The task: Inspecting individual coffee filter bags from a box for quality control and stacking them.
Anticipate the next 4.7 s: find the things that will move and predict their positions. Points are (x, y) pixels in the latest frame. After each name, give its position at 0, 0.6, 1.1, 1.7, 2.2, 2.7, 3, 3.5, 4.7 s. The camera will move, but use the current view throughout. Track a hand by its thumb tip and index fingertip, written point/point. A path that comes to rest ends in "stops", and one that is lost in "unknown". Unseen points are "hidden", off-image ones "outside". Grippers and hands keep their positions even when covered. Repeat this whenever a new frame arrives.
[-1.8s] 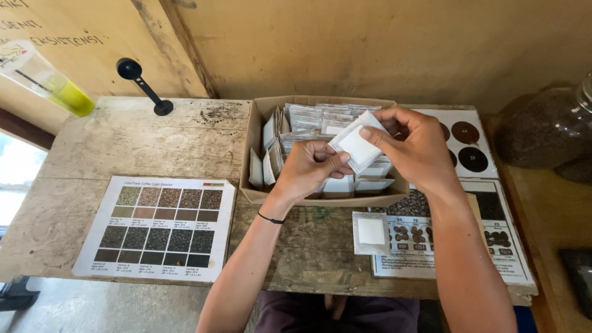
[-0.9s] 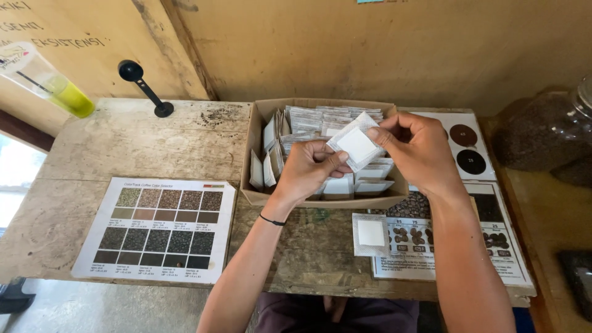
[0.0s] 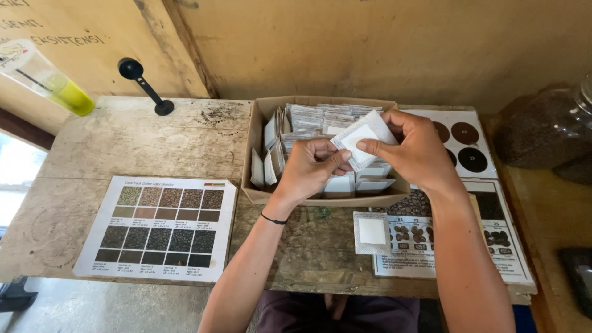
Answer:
white coffee filter bag: (363, 141) (365, 142) (371, 156) (378, 242) (379, 235) (379, 234) (381, 234) (376, 232) (374, 232)
left hand: (352, 151)/(348, 157) (351, 150)/(348, 156) (352, 156)/(351, 160) (363, 233)/(364, 230) (365, 227)/(354, 212) (371, 221)/(360, 219) (375, 226)/(365, 224) (367, 234)/(360, 226) (371, 221)/(374, 220)
right hand: (354, 147)/(365, 135) (376, 151)/(382, 156) (385, 156)/(387, 154) (388, 247)/(389, 236) (389, 247)/(398, 241) (388, 247)/(393, 241) (393, 247)/(396, 242) (392, 238)/(399, 234) (410, 196)/(401, 190)

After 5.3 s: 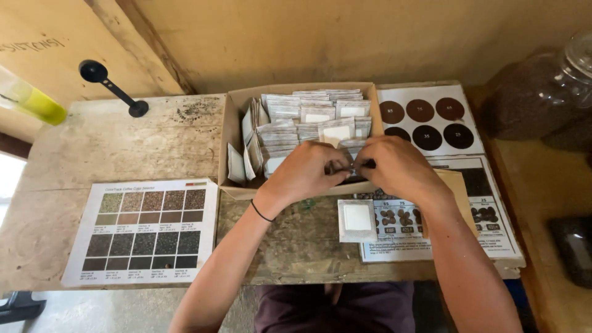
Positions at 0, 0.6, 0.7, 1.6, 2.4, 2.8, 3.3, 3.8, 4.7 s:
white coffee filter bag: (354, 167) (345, 141) (339, 144) (322, 156) (335, 143) (335, 145) (330, 147) (337, 143) (334, 142)
left hand: (346, 179)/(345, 174) (339, 149)/(333, 151) (331, 150)/(327, 151) (326, 142)/(326, 136) (325, 152)/(323, 135) (320, 147)/(322, 137) (316, 146)/(310, 120) (306, 135)/(318, 138) (319, 145)/(318, 158)
right hand: (361, 172)/(358, 169) (347, 159)/(351, 147) (349, 155)/(353, 139) (327, 155)/(332, 145) (332, 150)/(339, 135) (339, 137)/(340, 132) (355, 131)/(347, 121) (341, 148)/(341, 135) (348, 118)/(354, 134)

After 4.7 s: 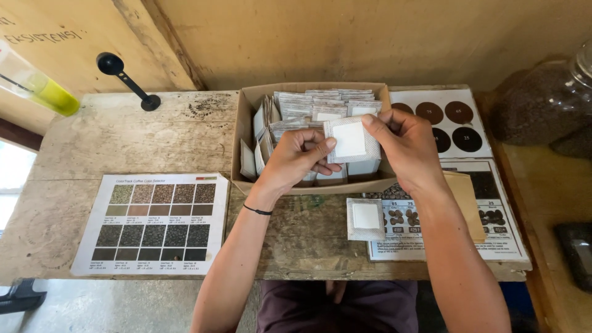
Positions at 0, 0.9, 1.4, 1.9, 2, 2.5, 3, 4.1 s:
white coffee filter bag: (351, 140) (347, 136) (349, 138) (346, 139) (347, 140) (345, 138) (350, 140) (371, 224)
left hand: (337, 141)/(334, 155) (332, 138)/(331, 150) (334, 140)/(332, 152) (331, 139)/(326, 150) (332, 140)/(326, 151) (331, 139)/(326, 148) (336, 143)/(328, 153) (356, 219)/(342, 206)
right hand: (366, 116)/(371, 132) (362, 118)/(368, 125) (351, 126)/(354, 127) (364, 123)/(367, 133) (367, 120)/(370, 130) (351, 145)/(356, 150) (369, 147)/(372, 149) (379, 234)/(393, 224)

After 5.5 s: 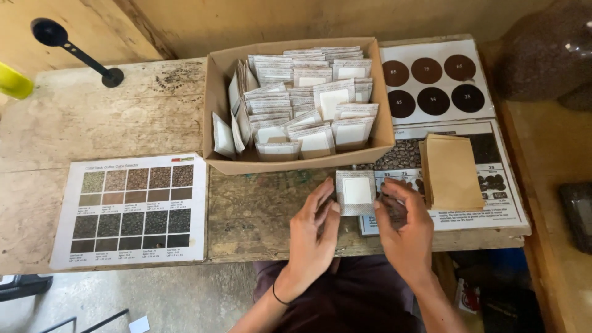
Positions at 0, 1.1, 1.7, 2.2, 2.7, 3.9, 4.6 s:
white coffee filter bag: (352, 133) (352, 133) (352, 133) (352, 133) (349, 122) (332, 82) (339, 90)
left hand: (338, 207)/(332, 180) (345, 210)/(348, 183) (349, 208)/(353, 198) (342, 182)/(335, 183) (338, 130)/(331, 123) (343, 115)/(325, 48) (326, 110)/(339, 75)
right hand: (377, 206)/(386, 186) (375, 205)/(371, 189) (365, 207)/(361, 203) (383, 163)/(376, 165) (356, 131)/(357, 120) (338, 80)/(346, 47) (348, 75)/(353, 61)

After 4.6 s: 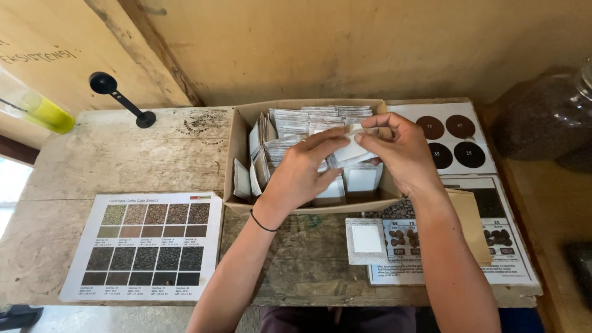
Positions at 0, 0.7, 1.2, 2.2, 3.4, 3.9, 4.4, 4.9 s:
white coffee filter bag: (352, 148) (348, 148) (345, 153) (348, 158) (346, 162) (344, 154) (342, 153) (347, 156)
left hand: (341, 167)/(353, 139) (336, 155)/(330, 171) (334, 167)/(331, 168) (341, 171)/(339, 171) (332, 171)/(334, 173) (330, 163)/(329, 167) (330, 164)/(334, 161) (332, 165)/(331, 168)
right hand: (360, 138)/(365, 126) (357, 131)/(359, 127) (348, 139)/(354, 132) (353, 134)/(354, 134) (357, 140)/(358, 143) (358, 153)/(362, 152) (347, 162)/(352, 142) (344, 154)/(344, 145)

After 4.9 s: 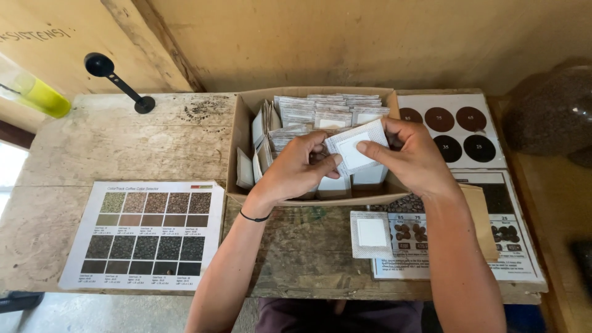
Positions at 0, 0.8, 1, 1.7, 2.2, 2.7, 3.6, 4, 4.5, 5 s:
white coffee filter bag: (358, 147) (365, 158) (370, 163) (383, 244) (375, 236) stops
left hand: (341, 156)/(340, 159) (353, 159)/(346, 150) (359, 162)/(354, 147) (370, 250)/(357, 235) (365, 238)/(354, 225) (370, 260)/(362, 234) (369, 269)/(359, 237) (371, 268)/(363, 239) (371, 268)/(374, 252) (376, 269)/(373, 255)
right hand: (354, 145)/(355, 135) (365, 157)/(377, 164) (379, 164)/(386, 170) (382, 253)/(401, 239) (378, 241)/(395, 231) (394, 254)/(395, 237) (397, 257)/(396, 235) (393, 260)/(389, 248) (390, 260)/(380, 244) (385, 263)/(377, 247)

